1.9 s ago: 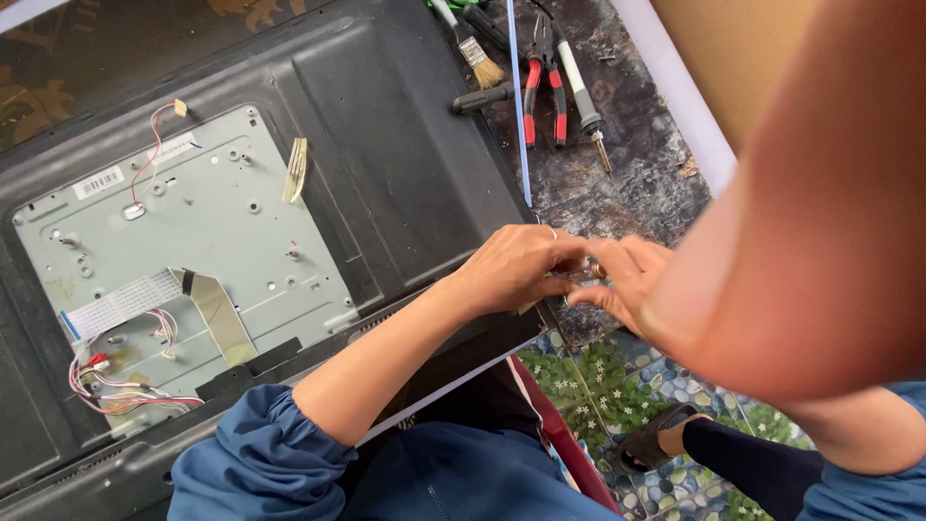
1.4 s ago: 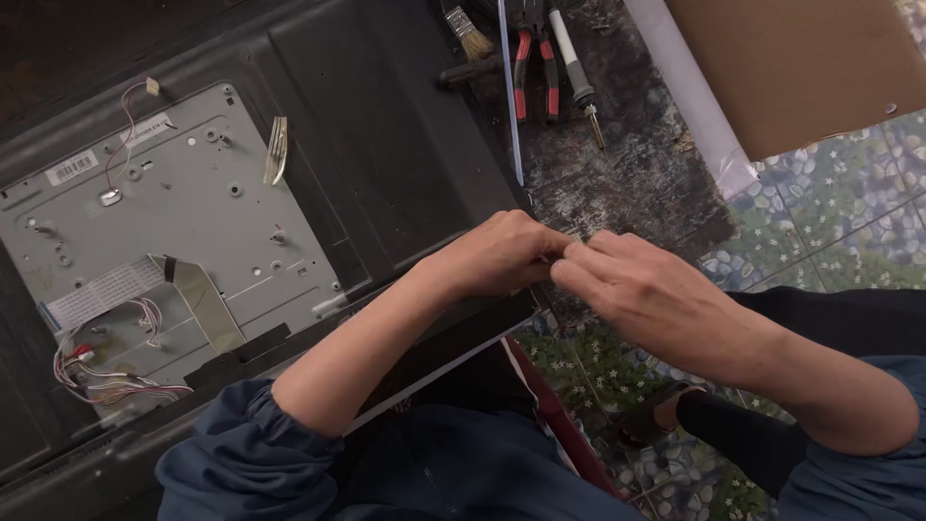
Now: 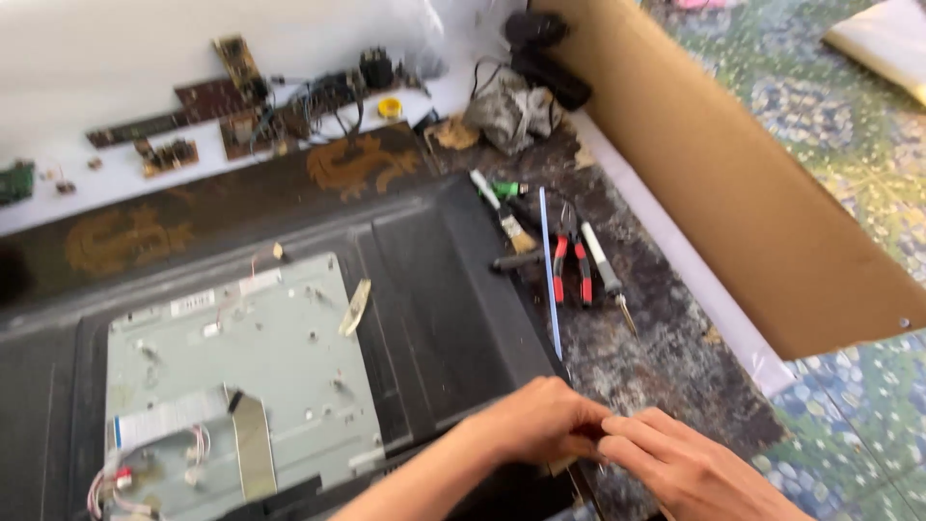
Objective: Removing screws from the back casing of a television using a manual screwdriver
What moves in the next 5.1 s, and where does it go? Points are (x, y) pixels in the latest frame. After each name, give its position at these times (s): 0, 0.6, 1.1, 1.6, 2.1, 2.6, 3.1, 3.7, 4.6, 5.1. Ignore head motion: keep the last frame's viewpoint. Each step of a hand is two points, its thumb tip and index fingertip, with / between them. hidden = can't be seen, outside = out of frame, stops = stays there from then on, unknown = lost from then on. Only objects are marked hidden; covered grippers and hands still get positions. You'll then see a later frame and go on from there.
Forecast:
clear-handled tester screwdriver: hidden (619, 431) (620, 435) (620, 440) (620, 445) (639, 458) (653, 481) (610, 454) (648, 459) (632, 453)
left hand: (602, 459)/(603, 444) (604, 454)/(610, 441) (606, 454)/(627, 445) (615, 463)/(618, 455) (560, 418)/(597, 413) (551, 422)/(575, 415) (557, 428)/(572, 419) stops
right hand: (629, 484)/(618, 456) (621, 475)/(600, 439) (641, 472)/(621, 475) (644, 462)/(613, 443) (652, 465)/(631, 443) (655, 482)/(665, 471) (650, 489)/(672, 491) (624, 464)/(624, 458) (667, 458)/(661, 450) (648, 461)/(635, 454)

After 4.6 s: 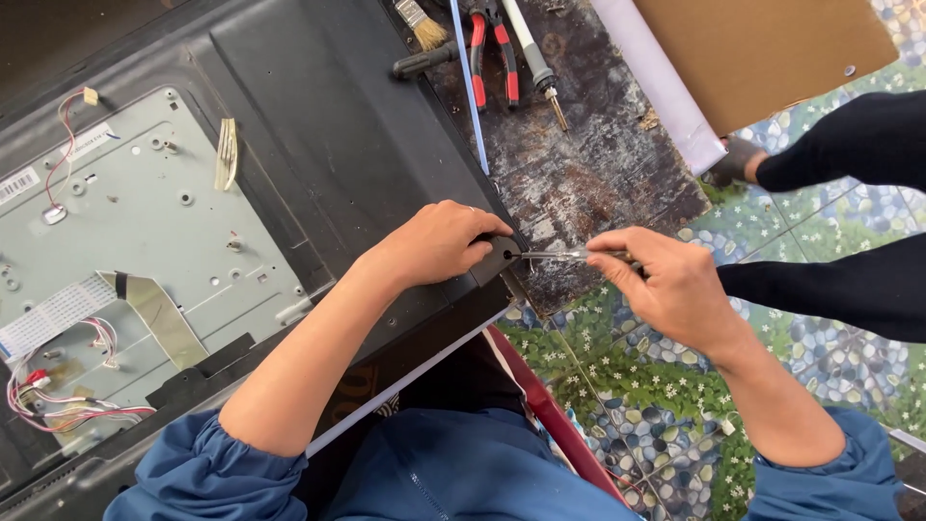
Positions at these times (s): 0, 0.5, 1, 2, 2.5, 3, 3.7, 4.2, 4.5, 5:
clear-handled tester screwdriver: (576, 256) (558, 254) (566, 254) (680, 206) (580, 103) (589, 100) (510, 133) stops
black-handled screwdriver: (433, 58) (433, 58) (433, 58) (433, 58) (433, 58) (433, 58) (402, 120) (592, 242) (569, 249) (563, 267)
left hand: (488, 246)/(502, 232) (487, 244)/(502, 231) (488, 245)/(501, 234) (521, 250)/(508, 266) (454, 287)/(452, 264) (420, 83)/(411, 59) (370, 151)/(367, 131) (465, 271)/(461, 214) (425, 271)/(430, 229) (424, 270)/(431, 228)
right hand: (595, 252)/(590, 245) (575, 258)/(563, 254) (583, 260)/(571, 254) (700, 214)/(714, 214) (589, 115)/(604, 116) (584, 141)/(592, 121) (525, 176)/(550, 128) (564, 261)/(571, 234) (544, 267)/(550, 242) (542, 282)/(552, 262)

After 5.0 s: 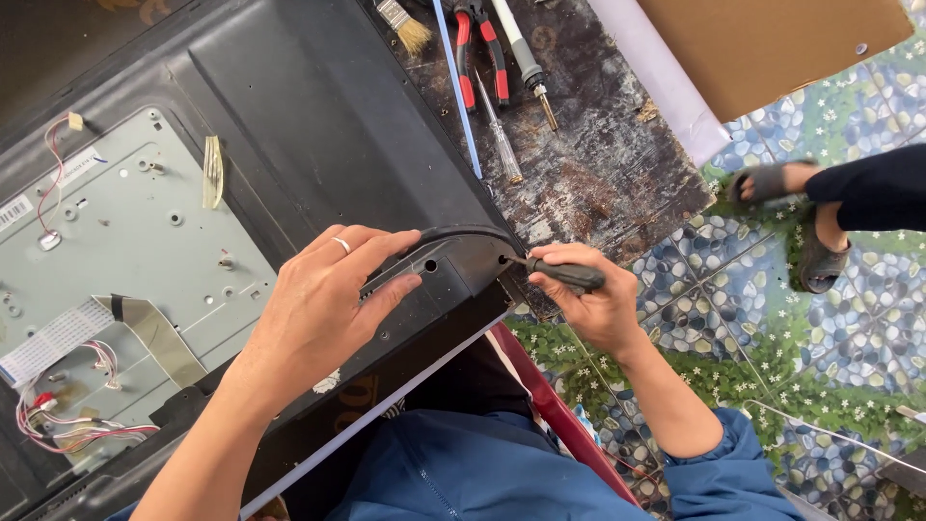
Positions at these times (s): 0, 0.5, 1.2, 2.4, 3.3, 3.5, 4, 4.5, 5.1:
black-handled screwdriver: (554, 271) (552, 267) (569, 243) (564, 269) (477, 242) (461, 214) (466, 209) (494, 216) (502, 165)
left hand: (409, 281)/(415, 238) (417, 282)/(424, 237) (430, 283)/(438, 238) (429, 347)/(398, 264) (424, 327)/(397, 268) (417, 325)/(394, 267) (416, 313)/(397, 263) stops
right hand: (536, 285)/(545, 264) (531, 280)/(541, 258) (562, 246)/(569, 236) (549, 277)/(562, 261) (481, 258)/(486, 229) (464, 239)/(467, 209) (474, 247)/(479, 203) (504, 254)/(513, 210) (511, 195)/(520, 184)

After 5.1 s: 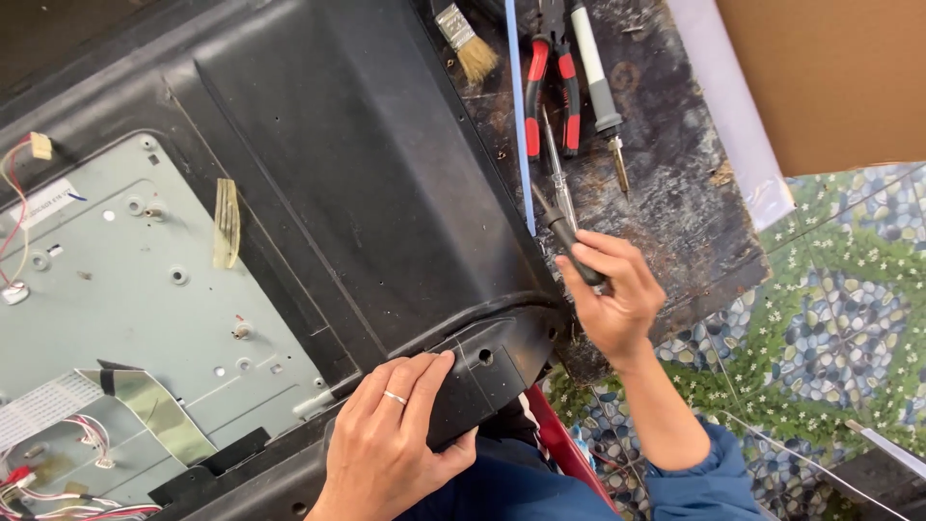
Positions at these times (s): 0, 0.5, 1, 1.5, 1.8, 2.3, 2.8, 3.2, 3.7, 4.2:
clear-handled tester screwdriver: (558, 177) (558, 177) (566, 173) (599, 324) (582, 365) (503, 381) (514, 375) (510, 368) (514, 365) (515, 363)
left hand: (461, 411)/(445, 355) (465, 417)/(445, 358) (466, 415)/(441, 357) (472, 417)/(446, 352) (476, 416)/(450, 350) (476, 415)/(450, 352) (370, 461)/(350, 371) (362, 362)/(379, 298) (356, 327)/(382, 278) (357, 325)/(385, 275)
right hand: (564, 260)/(580, 256) (545, 263)/(560, 234) (573, 221)/(580, 192) (677, 333)/(646, 315) (662, 375)/(635, 350) (525, 415)/(535, 376) (552, 412)/(554, 396) (567, 396)/(565, 415) (590, 394)/(587, 419) (559, 400)/(591, 409)

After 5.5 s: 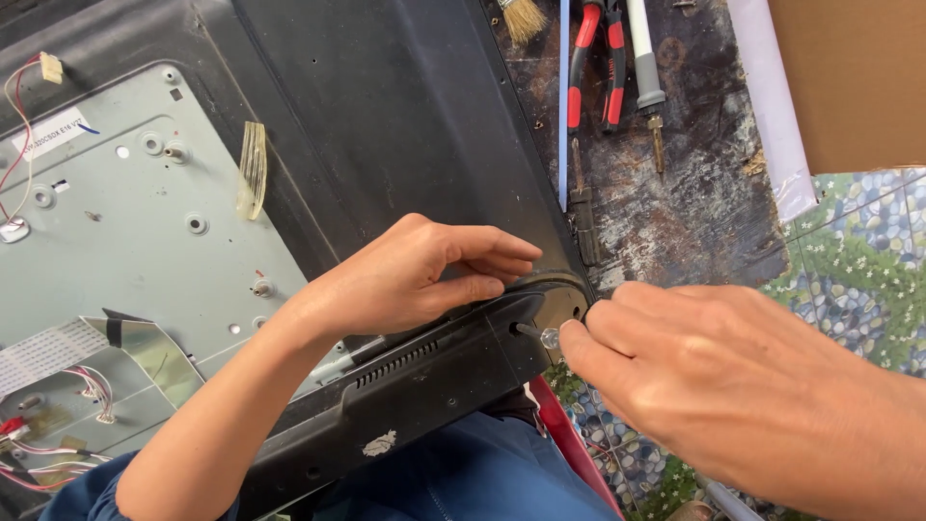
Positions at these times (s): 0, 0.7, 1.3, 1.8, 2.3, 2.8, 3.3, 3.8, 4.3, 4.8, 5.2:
clear-handled tester screwdriver: (550, 339) (547, 335) (563, 329) (545, 347) (554, 337) (585, 338) (560, 354) (559, 357) (557, 361) hidden hidden
left hand: (500, 290)/(539, 257) (537, 345)/(545, 345) (549, 341)/(548, 335) (537, 349)/(554, 345) (502, 312)/(543, 288) (402, 389)/(404, 344) (387, 397)/(395, 356) (541, 364)/(573, 335) (545, 351)/(539, 349) (543, 358)/(541, 360) (540, 360)/(531, 365)
right hand: (617, 371)/(606, 372) (545, 381)/(546, 340) (559, 366)/(554, 313) (552, 388)/(554, 345) (562, 376)/(558, 324) (603, 377)/(608, 328) (566, 403)/(574, 368) (577, 389)/(550, 376) (559, 389)/(598, 404) (534, 411)/(550, 376) (576, 415)/(558, 413)

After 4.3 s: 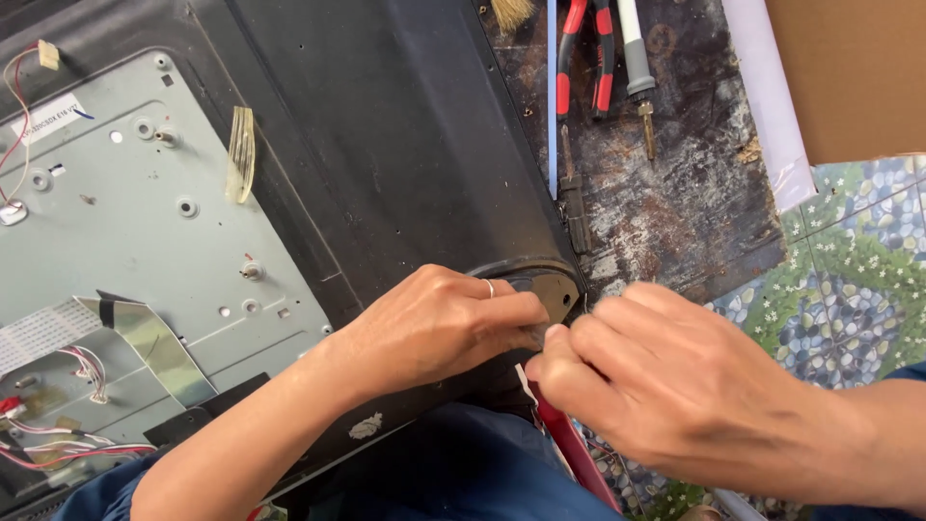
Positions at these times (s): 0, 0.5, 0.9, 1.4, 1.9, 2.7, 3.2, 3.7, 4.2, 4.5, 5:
clear-handled tester screwdriver: (541, 336) hidden hidden hidden hidden hidden hidden hidden (615, 307) (591, 300) (524, 299)
left hand: (532, 329)/(525, 327) (529, 335)/(526, 337) (526, 338)/(517, 342) (511, 317)/(532, 306) (506, 325)/(487, 336) (519, 324)/(487, 330) (514, 337)/(535, 323) (529, 329)/(514, 318) (394, 329)/(417, 244) (408, 349)/(424, 267) (404, 356)/(423, 274)
right hand: (539, 359)/(578, 375) (515, 384)/(530, 347) (556, 386)/(540, 386) (593, 444)/(544, 371) (501, 363)/(484, 356) (493, 358)/(486, 325) (518, 435)/(508, 404) (586, 395)/(563, 361) (772, 332)/(789, 314) (762, 358)/(747, 364) (570, 406)/(539, 420)

